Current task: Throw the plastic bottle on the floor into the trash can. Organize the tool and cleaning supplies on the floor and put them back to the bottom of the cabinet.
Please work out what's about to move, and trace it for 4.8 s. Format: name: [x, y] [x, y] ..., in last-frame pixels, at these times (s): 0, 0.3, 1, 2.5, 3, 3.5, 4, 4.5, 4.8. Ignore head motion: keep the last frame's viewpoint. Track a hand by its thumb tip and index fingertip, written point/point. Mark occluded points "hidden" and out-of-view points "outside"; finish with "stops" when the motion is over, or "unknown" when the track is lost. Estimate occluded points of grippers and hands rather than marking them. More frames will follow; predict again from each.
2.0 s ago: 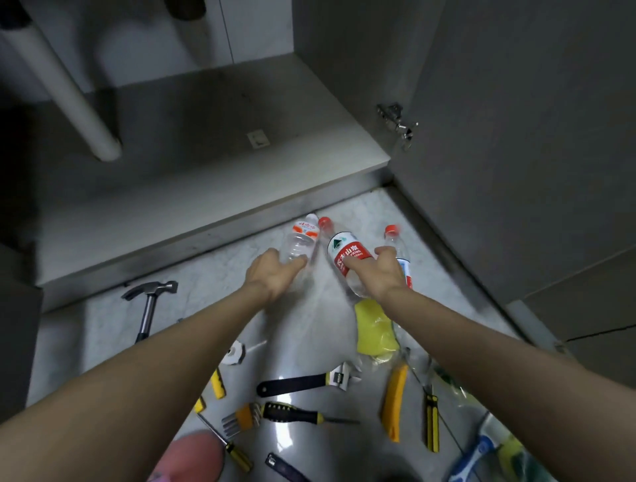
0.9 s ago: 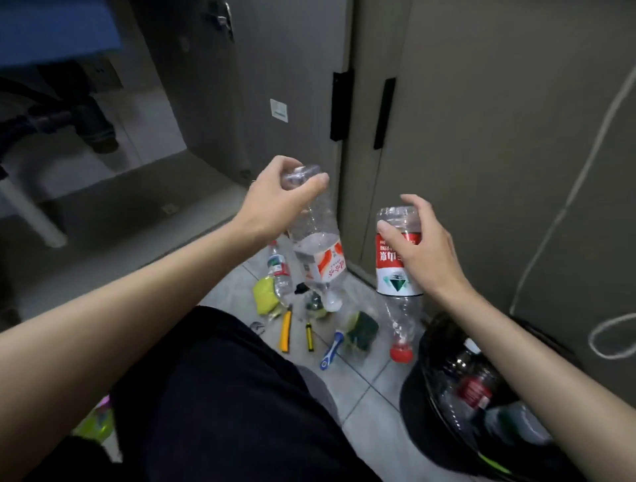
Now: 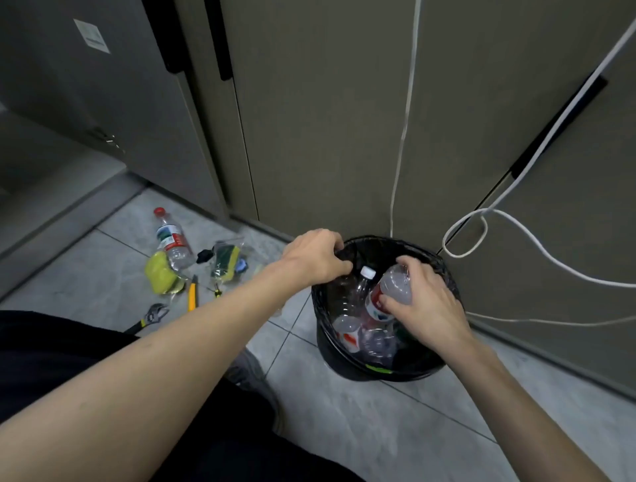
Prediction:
plastic bottle with red cap and red label: [386, 296] [361, 300] [361, 300] [361, 300] [361, 300] [361, 300] hidden hidden hidden
plastic bottle with red cap and red-green label: [173, 240] [173, 240] [173, 240] [215, 267] [382, 257] [427, 316] [427, 316] hidden hidden
left hand: [351, 263]/[341, 249] [284, 252]/[269, 260] [83, 291]/[84, 295] [146, 280]/[149, 246] unknown
right hand: [383, 295]/[399, 262] [342, 272]/[344, 261] [165, 253]/[170, 251] [174, 274]/[175, 237] [337, 277]/[365, 255] [274, 255]/[286, 222] [176, 295]/[184, 294] [199, 262]/[204, 253] [218, 267]/[233, 251]

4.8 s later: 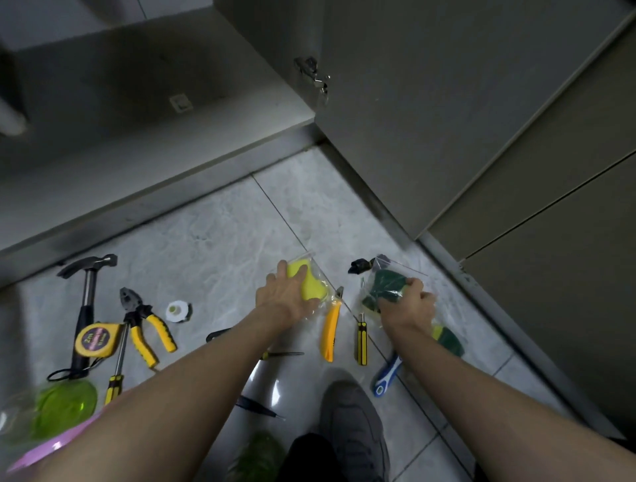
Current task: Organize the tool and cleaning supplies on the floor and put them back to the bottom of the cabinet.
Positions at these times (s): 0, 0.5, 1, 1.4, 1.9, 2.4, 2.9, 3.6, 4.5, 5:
bagged yellow and green sponge: [307, 281] [278, 249] [263, 209] [266, 208] [258, 210] [243, 226] [249, 173] [268, 178] [268, 184] [268, 184]
bagged yellow and green sponge: [388, 288] [340, 250] [299, 218] [309, 215] [292, 213] [276, 203] [303, 170] [300, 180] [306, 184] [306, 184]
bagged yellow and green sponge: [448, 341] [448, 341] hidden hidden hidden hidden hidden hidden [437, 341] [427, 332]
left hand: [320, 299]/[304, 264] [286, 267]/[277, 238] [269, 223]/[262, 197] [270, 226]/[265, 199] [255, 218]/[253, 196] [234, 226]/[234, 213] [238, 185]/[238, 171] [279, 204]/[283, 186] [340, 240]/[335, 237] [308, 218]/[304, 215]
right hand: [383, 301]/[407, 286] [359, 253]/[358, 232] [293, 227]/[310, 210] [308, 222]/[318, 206] [293, 220]/[298, 205] [274, 222]/[284, 195] [300, 191]/[311, 169] [308, 198]/[311, 176] [412, 341]/[442, 332] [437, 347]/[448, 319]

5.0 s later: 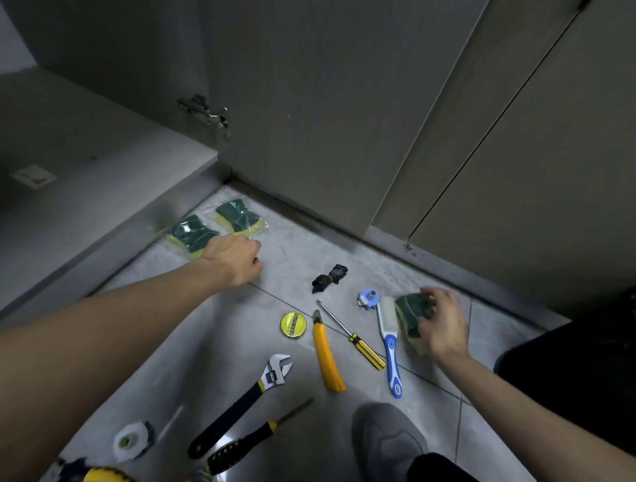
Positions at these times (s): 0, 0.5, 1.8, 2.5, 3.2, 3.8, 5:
bagged yellow and green sponge: [412, 313] [282, 247] [213, 212] [218, 213] stops
pink spray bottle: hidden hidden hidden outside outside [90, 310] [137, 255]
pump bottle of green soap: hidden hidden hidden outside outside outside [93, 296]
left hand: [257, 254]/[250, 253] [183, 268]/[201, 238] [182, 231]/[171, 228] outside outside outside [55, 257]/[66, 272]
right hand: [426, 322]/[422, 293] [299, 246]/[280, 229] [220, 217]/[206, 200] outside outside [77, 311]/[92, 298] [121, 255]/[115, 239]

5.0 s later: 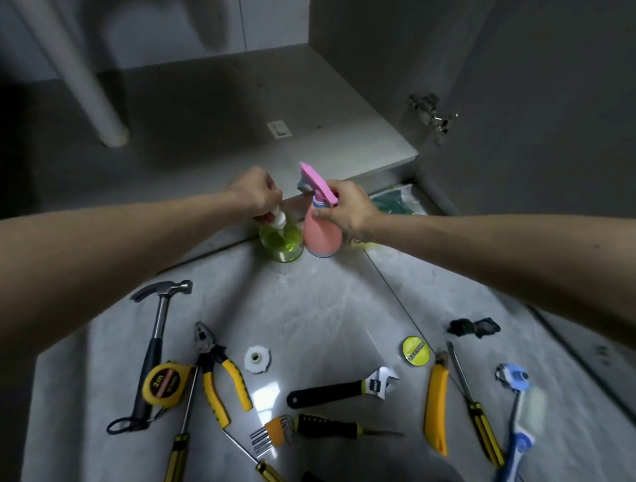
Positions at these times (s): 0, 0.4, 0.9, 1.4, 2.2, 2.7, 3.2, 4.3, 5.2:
purple-capped bottle of green liquid: hidden hidden outside outside [236, 251] [245, 237] stops
claw hammer: [155, 348] [155, 348] [155, 348] [155, 348] [155, 348] [155, 348] [155, 348] [145, 348] [130, 427]
yellow tape measure: [166, 384] [166, 384] [166, 384] [166, 384] [166, 384] [166, 384] [166, 384] [267, 308] [306, 300]
left hand: [274, 195]/[275, 210] [287, 186]/[286, 210] [277, 273]/[271, 280] [257, 392]/[253, 390] [244, 279]/[228, 241] [255, 266]/[234, 238] [192, 306]/[189, 299] [160, 359]/[140, 372] [159, 439]/[133, 456]
right hand: [313, 213]/[314, 199] [326, 225]/[336, 200] [380, 431]/[351, 418] outside [232, 264]/[249, 232] [301, 306]/[293, 307] [233, 337]/[228, 340] [259, 328]/[270, 302] [184, 392]/[207, 334]

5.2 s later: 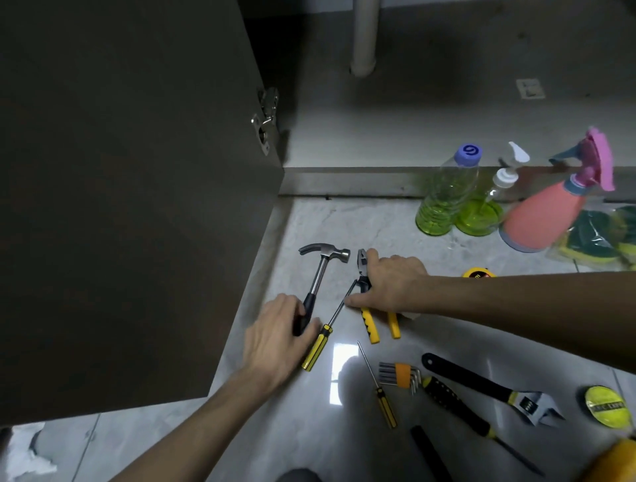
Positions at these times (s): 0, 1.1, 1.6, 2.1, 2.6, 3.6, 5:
claw hammer: [311, 296] [322, 289] stops
long yellow-handled screwdriver: [328, 328] [325, 303] [332, 301] [341, 298] stops
small white round fitting: hidden hidden [418, 303] [428, 310] [588, 315] [561, 321] [590, 321]
adjustable wrench: [492, 390] [492, 390] [492, 390] [492, 390] [492, 390] [504, 371] [403, 310]
screwdriver with black and yellow grip: [472, 419] [472, 419] [472, 419] [472, 419] [472, 419] [472, 419] [453, 315]
left hand: [318, 319]/[299, 319] [330, 308]/[313, 316] [368, 290]/[351, 283] [389, 314]/[376, 281] [401, 328]/[401, 319] [462, 371]/[458, 355] [400, 312]/[382, 320]
right hand: [343, 297]/[372, 263] [349, 294]/[376, 274] [431, 318]/[425, 293] [430, 318]/[431, 295] [576, 324]/[600, 315] [568, 326]/[577, 330] [446, 335]/[450, 346]

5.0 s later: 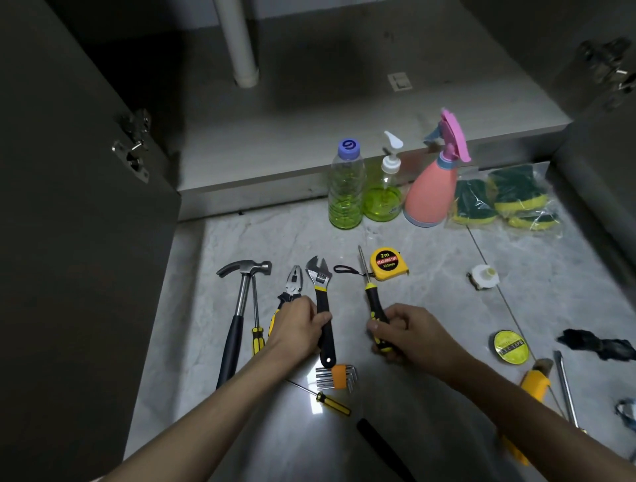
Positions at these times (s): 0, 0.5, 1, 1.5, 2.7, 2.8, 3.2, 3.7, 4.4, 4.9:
yellow tape measure: [388, 262] [385, 260] [417, 264] stops
yellow-handled pliers: [289, 295] [289, 327] [290, 306] [287, 298] stops
screwdriver with black and yellow grip: [374, 301] [339, 319] [339, 319] [337, 318] [346, 310] stops
hex key set in orange holder: [337, 377] [337, 377] [337, 377] [337, 377] [419, 346] [452, 342] [462, 339] [474, 336] stops
small yellow screwdriver: [322, 398] [322, 398] [322, 398] [322, 398] [369, 362] [383, 336] [393, 334] [364, 319] stops
left hand: [328, 311]/[313, 324] [308, 289]/[295, 288] [300, 290]/[279, 281] [294, 334]/[295, 330] [355, 363]/[371, 355] [369, 336]/[382, 329] [383, 320]/[398, 322] [345, 315]/[320, 326] [348, 306]/[326, 319] [491, 414]/[474, 406]
right hand: [369, 323]/[376, 331] [375, 269]/[378, 256] [403, 275]/[415, 247] [327, 320]/[352, 320] [425, 339]/[429, 336] [450, 320]/[445, 324] [409, 334]/[414, 321] [366, 337]/[386, 341] [383, 332]/[405, 348] [575, 415]/[598, 415]

